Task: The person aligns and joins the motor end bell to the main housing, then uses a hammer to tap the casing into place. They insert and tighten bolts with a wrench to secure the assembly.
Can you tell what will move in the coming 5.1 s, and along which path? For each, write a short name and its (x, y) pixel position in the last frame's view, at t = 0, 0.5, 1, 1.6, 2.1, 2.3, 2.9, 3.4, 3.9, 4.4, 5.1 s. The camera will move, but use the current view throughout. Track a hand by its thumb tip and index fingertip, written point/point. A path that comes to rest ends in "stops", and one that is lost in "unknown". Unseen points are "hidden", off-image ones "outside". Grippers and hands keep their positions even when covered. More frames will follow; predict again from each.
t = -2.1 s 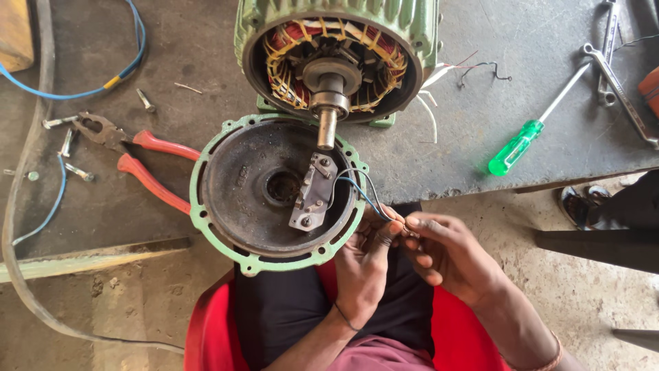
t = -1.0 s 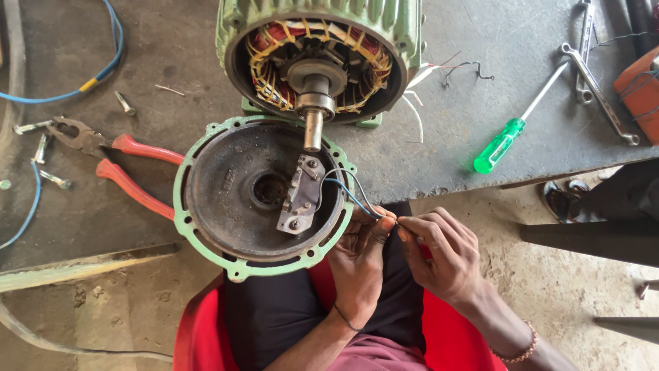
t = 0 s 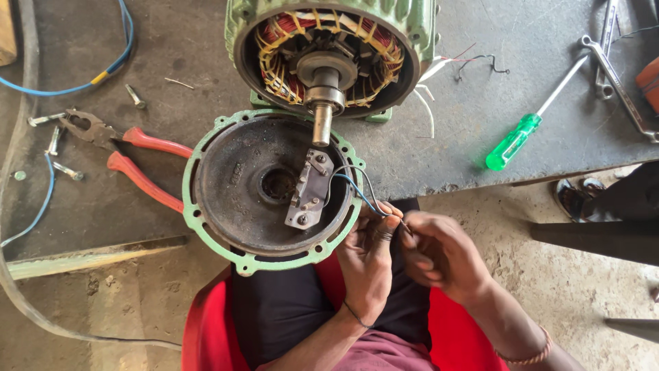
round green motor end bell: (274, 190) (274, 190) (274, 190) (274, 190) (274, 190) (274, 190) (274, 190) (293, 166) (286, 159) (304, 146) (307, 167)
pair of blue and black lead wires: (367, 195) (368, 197) (368, 198) (369, 197) (378, 194) (384, 188) (405, 194) (396, 165) (377, 119) (389, 97) (396, 114)
left hand: (397, 219)/(391, 216) (400, 220)/(395, 221) (398, 219)/(393, 218) (402, 218)/(396, 213) (410, 217)/(404, 212) (413, 213)/(407, 209) (391, 237)/(388, 223) (317, 228)/(274, 242) (270, 204)/(255, 201) (296, 187)/(282, 179) (293, 216)/(289, 208)
right hand: (423, 216)/(415, 244) (417, 219)/(411, 240) (417, 220)/(418, 238) (423, 233)/(424, 224) (428, 231)/(434, 219) (430, 215)/(433, 218) (466, 204)/(459, 226) (433, 179)/(424, 163) (397, 94)/(391, 97) (415, 69)/(406, 76) (421, 90)/(410, 92)

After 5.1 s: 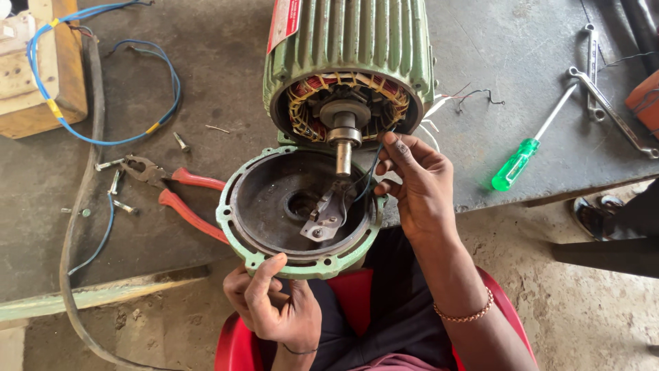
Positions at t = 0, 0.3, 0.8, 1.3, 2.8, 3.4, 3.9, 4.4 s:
round green motor end bell: (300, 212) (299, 225) (306, 231) (304, 238) (268, 264) (252, 277) stops
pair of blue and black lead wires: (375, 163) (375, 174) (387, 177) (386, 184) (363, 198) (346, 209) (353, 210) (342, 211)
left hand: (285, 261)/(278, 256) (289, 273)/(278, 270) (295, 276)/(285, 277) (295, 283)/(285, 283) (258, 289)/(241, 296) (241, 296)/(224, 303) (238, 303)/(218, 304) (216, 305)/(195, 316)
right hand: (394, 142)/(386, 142) (393, 150)/(387, 153) (407, 156)/(397, 157) (406, 160)/(398, 162) (385, 193)/(369, 181) (366, 187)/(352, 189) (380, 200)/(358, 191) (354, 213)/(331, 207)

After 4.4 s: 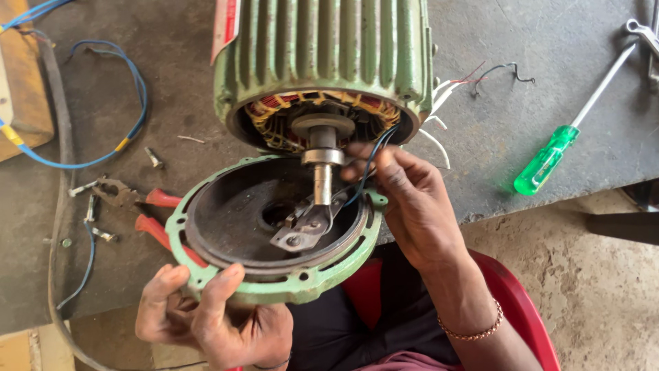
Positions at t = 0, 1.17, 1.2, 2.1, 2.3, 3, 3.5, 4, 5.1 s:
round green motor end bell: (276, 228) (282, 223) (282, 222) (315, 206) (319, 190) (327, 144) (327, 135) (324, 128) (339, 118)
pair of blue and black lead wires: (371, 160) (372, 158) (372, 157) (395, 154) (401, 142) (401, 115) hidden hidden (423, 99)
left hand: (248, 261)/(228, 272) (305, 278)/(265, 258) (311, 282)/(268, 260) (324, 255)/(256, 208) (327, 216)/(259, 171) (312, 148)/(260, 120) (303, 126)/(255, 94) (238, 139)/(247, 78) (255, 122)/(258, 63)
right hand: (384, 161)/(358, 157) (377, 154)/(364, 161) (376, 154)/(364, 162) (405, 130)/(383, 137) (414, 125)/(386, 135) (372, 176)/(409, 125) (377, 158)/(414, 130) (350, 174)/(423, 108) (431, 105)/(435, 96)

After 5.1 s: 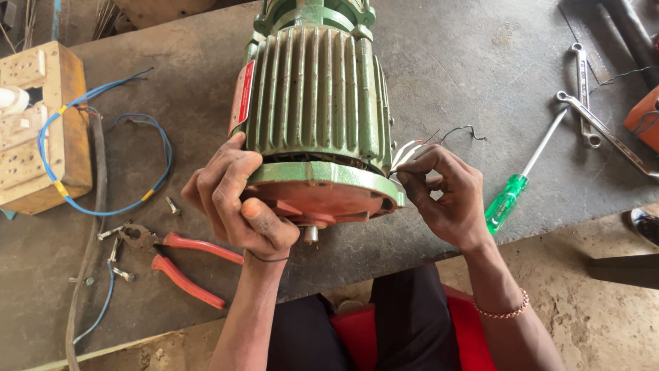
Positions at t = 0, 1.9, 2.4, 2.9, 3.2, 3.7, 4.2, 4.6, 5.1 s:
round green motor end bell: (321, 194) (304, 185) (310, 183) (418, 162) (443, 145) (450, 145) stops
green finned pump motor housing: (312, 93) (305, 87) (309, 86) (351, 106) stops
small sledge hammer: (633, 31) (633, 31) (633, 31) (633, 31) (633, 31) (633, 31) (633, 31) (633, 31) outside
pair of blue and black lead wires: (396, 171) (416, 171) (416, 171) hidden hidden hidden hidden hidden hidden
right hand: (403, 176)/(406, 169) (268, 235)/(385, 189) (278, 214)/(387, 176) (390, 203)/(478, 104) (421, 205)/(486, 104) (500, 174)/(505, 152) (540, 243)/(536, 238) outside (596, 21)/outside

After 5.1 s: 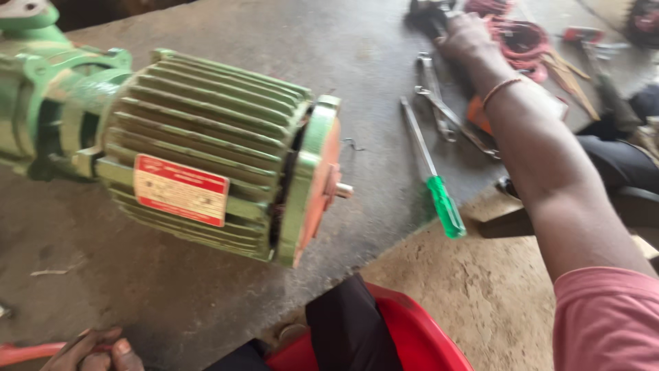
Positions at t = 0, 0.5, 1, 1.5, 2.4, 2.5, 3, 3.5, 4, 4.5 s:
round green motor end bell: (312, 181) (312, 181) (312, 181) (309, 189) (304, 192) (305, 188) (304, 193) (304, 192) (303, 193) (307, 188)
small sledge hammer: (438, 23) outside (498, 42) (432, 269) (362, 294) (340, 289) (362, 212) (420, 234) (391, 224) (352, 284)
left hand: (118, 337)/(107, 353) (126, 340)/(112, 352) (172, 317)/(115, 274) (307, 189)/(327, 150) (335, 167)/(326, 127) (335, 159)/(326, 124) (327, 171)/(321, 131) (304, 149)/(323, 127) (331, 177)/(328, 123) (329, 168)/(334, 123)
right hand: (428, 39)/(449, 13) outside outside (440, 281)/(407, 267) (355, 303)/(341, 294) (340, 303)/(329, 299) (358, 213)/(344, 215) (412, 246)/(394, 234) (384, 249)/(366, 236) (353, 297)/(332, 295)

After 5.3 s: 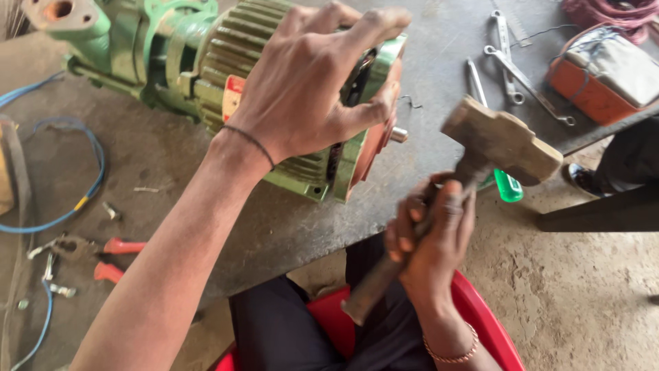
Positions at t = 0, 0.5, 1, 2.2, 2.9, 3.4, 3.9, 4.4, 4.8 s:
round green motor end bell: (371, 124) (370, 128) (371, 128) (372, 133) (372, 133) (375, 134) stops
small sledge hammer: (463, 183) (426, 231) (445, 156) (408, 230) (395, 227) (443, 171) (461, 214) (455, 212) (441, 173)
left hand: (401, 106)/(395, 31) (400, 88)/(402, 46) (398, 100)/(400, 52) (394, 91)/(406, 44) (397, 86)/(403, 47) (405, 91)/(403, 48) (405, 85)/(397, 47) unknown
right hand: (457, 190)/(436, 184) (424, 227)/(406, 233) (438, 153)/(422, 167) (405, 239)/(386, 233) (386, 234)/(373, 234) (445, 170)/(425, 176) (448, 221)/(430, 214) (449, 208)/(429, 212) (441, 170)/(424, 174)

